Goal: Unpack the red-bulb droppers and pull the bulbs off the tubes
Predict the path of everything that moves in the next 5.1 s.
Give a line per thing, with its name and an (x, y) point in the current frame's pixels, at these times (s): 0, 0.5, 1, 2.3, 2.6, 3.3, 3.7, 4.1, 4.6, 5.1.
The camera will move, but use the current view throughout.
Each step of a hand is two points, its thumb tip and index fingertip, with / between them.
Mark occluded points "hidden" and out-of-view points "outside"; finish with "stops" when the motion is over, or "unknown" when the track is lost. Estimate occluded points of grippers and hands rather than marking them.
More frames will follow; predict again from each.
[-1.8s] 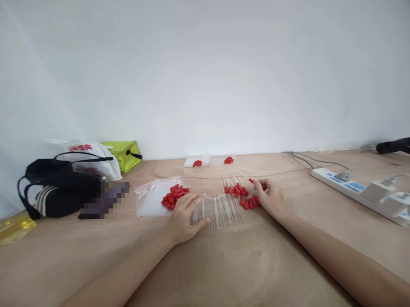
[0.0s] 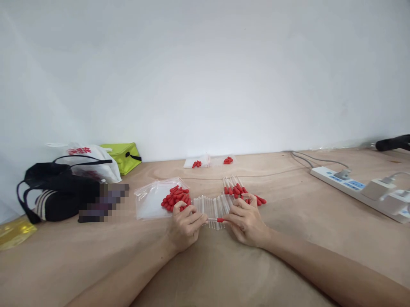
red rubber bulb: (221, 220) (257, 186) (256, 189) hidden hidden hidden hidden hidden hidden hidden
clear dropper tube: (209, 219) (198, 195) (203, 203) hidden hidden hidden hidden hidden hidden hidden
red rubber bulb: hidden hidden hidden (241, 186) (243, 183) (225, 218) (225, 217) (222, 219) (252, 186) (255, 200)
clear dropper tube: hidden hidden hidden (237, 179) (237, 175) (213, 215) (213, 217) (211, 218) (195, 194) (194, 209)
left hand: (207, 218)/(208, 220) (189, 202)/(196, 195) (202, 209)/(208, 198) (196, 205)/(203, 196) (196, 204)/(202, 195) (209, 219)/(215, 214) (208, 216)/(213, 213) (207, 216)/(208, 219) (186, 203)/(194, 194) (191, 210)/(197, 209)
right hand: (226, 221)/(224, 222) (260, 189)/(256, 185) (257, 194)/(259, 194) (237, 183)/(243, 188) (240, 180)/(243, 185) (224, 218)/(228, 219) (224, 219)/(227, 219) (223, 219)/(224, 219) (257, 191)/(251, 187) (249, 198)/(252, 201)

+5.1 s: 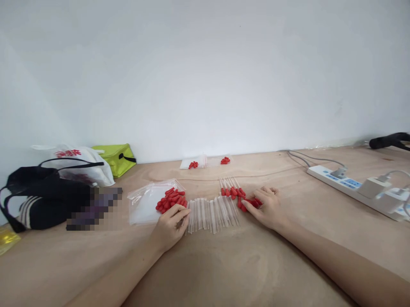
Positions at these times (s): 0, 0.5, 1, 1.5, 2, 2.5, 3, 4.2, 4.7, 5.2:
red rubber bulb: hidden hidden (237, 190) (216, 216) (214, 222) (216, 226) (251, 184) hidden hidden hidden
clear dropper tube: hidden hidden (232, 183) (204, 217) (204, 222) (207, 225) (185, 194) hidden hidden hidden
red rubber bulb: hidden hidden hidden hidden hidden hidden hidden (242, 191) (226, 202) (214, 221)
clear dropper tube: hidden hidden hidden hidden hidden hidden hidden (236, 183) (211, 200) (204, 222)
left hand: (187, 214)/(193, 212) (189, 217)/(193, 210) (182, 208)/(188, 200) (200, 219)/(205, 211) (203, 221)/(204, 222) (203, 225)/(205, 226) (178, 205)/(185, 195) (204, 231)/(202, 209) (195, 212)/(195, 195) (203, 221)/(204, 223)
right hand: (246, 200)/(250, 203) (240, 192)/(244, 196) (233, 187)/(239, 195) (221, 218)/(221, 218) (213, 223)/(214, 220) (217, 228)/(221, 228) (254, 191)/(248, 185) (241, 189)/(248, 195) (226, 202)/(229, 203) (217, 221)/(217, 221)

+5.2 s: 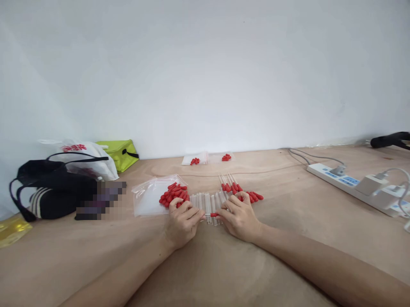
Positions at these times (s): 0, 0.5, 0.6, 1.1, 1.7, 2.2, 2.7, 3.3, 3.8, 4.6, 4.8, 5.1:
red rubber bulb: (215, 214) (218, 218) (229, 211) (255, 181) (256, 192) hidden hidden hidden hidden hidden hidden hidden
clear dropper tube: (206, 215) (208, 218) (197, 209) (197, 194) hidden hidden hidden hidden hidden hidden hidden hidden
red rubber bulb: hidden hidden hidden hidden hidden (239, 187) (241, 179) (219, 202) (217, 213) (252, 179) (256, 181) (250, 188)
clear dropper tube: hidden hidden hidden hidden hidden (234, 178) (234, 172) (205, 201) (205, 213) (193, 193) (191, 196) (196, 204)
left hand: (204, 213)/(205, 215) (201, 214)/(202, 218) (192, 208)/(194, 212) (193, 200)/(199, 193) (211, 221)/(207, 202) (204, 207)/(205, 204) (200, 204)/(204, 198) (201, 202)/(204, 199) (199, 210)/(202, 214) (185, 201)/(192, 193) (189, 201)/(193, 189) (198, 209)/(201, 192)
right hand: (218, 214)/(218, 214) (227, 219)/(223, 220) (235, 212)/(231, 213) (256, 184)/(257, 184) (256, 186)/(257, 188) (236, 184)/(243, 189) (237, 176)/(240, 182) (217, 204)/(217, 201) (222, 213)/(219, 214) (255, 182)/(251, 178) (257, 182)/(259, 182) (251, 188)/(254, 192)

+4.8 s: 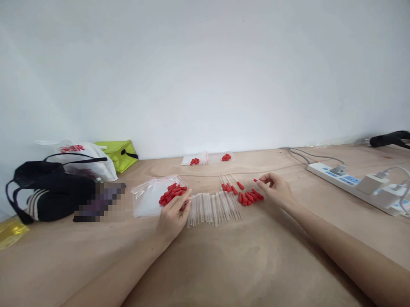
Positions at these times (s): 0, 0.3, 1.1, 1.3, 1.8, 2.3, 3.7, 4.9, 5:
red rubber bulb: (256, 181) (251, 188) (252, 180) stops
clear dropper tube: (191, 197) (196, 204) hidden hidden hidden hidden hidden hidden hidden
red rubber bulb: (240, 185) (240, 185) (240, 185) (242, 186) (238, 182) (223, 216) (257, 181) (262, 182) (262, 182)
clear dropper tube: (234, 178) (234, 178) (234, 178) (235, 178) (228, 177) (211, 216) (196, 199) hidden hidden
left hand: (189, 202)/(193, 190) (199, 210)/(201, 193) (201, 224)/(201, 200) (200, 227)/(201, 200) (196, 210)/(198, 194) (207, 217)/(210, 215) (194, 203)/(201, 196) (201, 232)/(204, 202) (201, 228)/(204, 201)
right hand: (257, 182)/(259, 182) (252, 188)/(254, 192) (249, 180)/(252, 184) (239, 183)/(245, 186) (236, 182)/(238, 184) (223, 217)/(223, 216) (256, 181)/(258, 182) (231, 186)/(239, 197) (231, 187)/(240, 198)

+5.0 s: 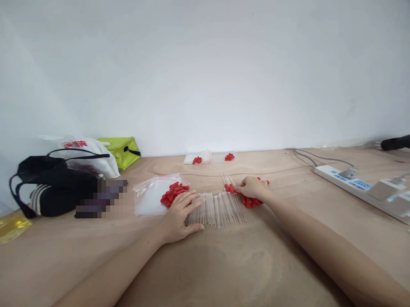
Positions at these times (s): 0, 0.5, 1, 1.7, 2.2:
red rubber bulb: (237, 189) (233, 197) (223, 220) (225, 225) (229, 229)
clear dropper tube: (231, 181) (216, 193) (212, 220) (214, 224) (216, 228)
left hand: (203, 228)/(206, 201) (200, 214)/(203, 195) (209, 220)/(211, 221) (207, 222)/(209, 227) (205, 225)/(210, 229)
right hand: (234, 187)/(243, 199) (234, 198)/(237, 202) (230, 218)/(224, 216) (234, 228)/(231, 228) (237, 233)/(237, 235)

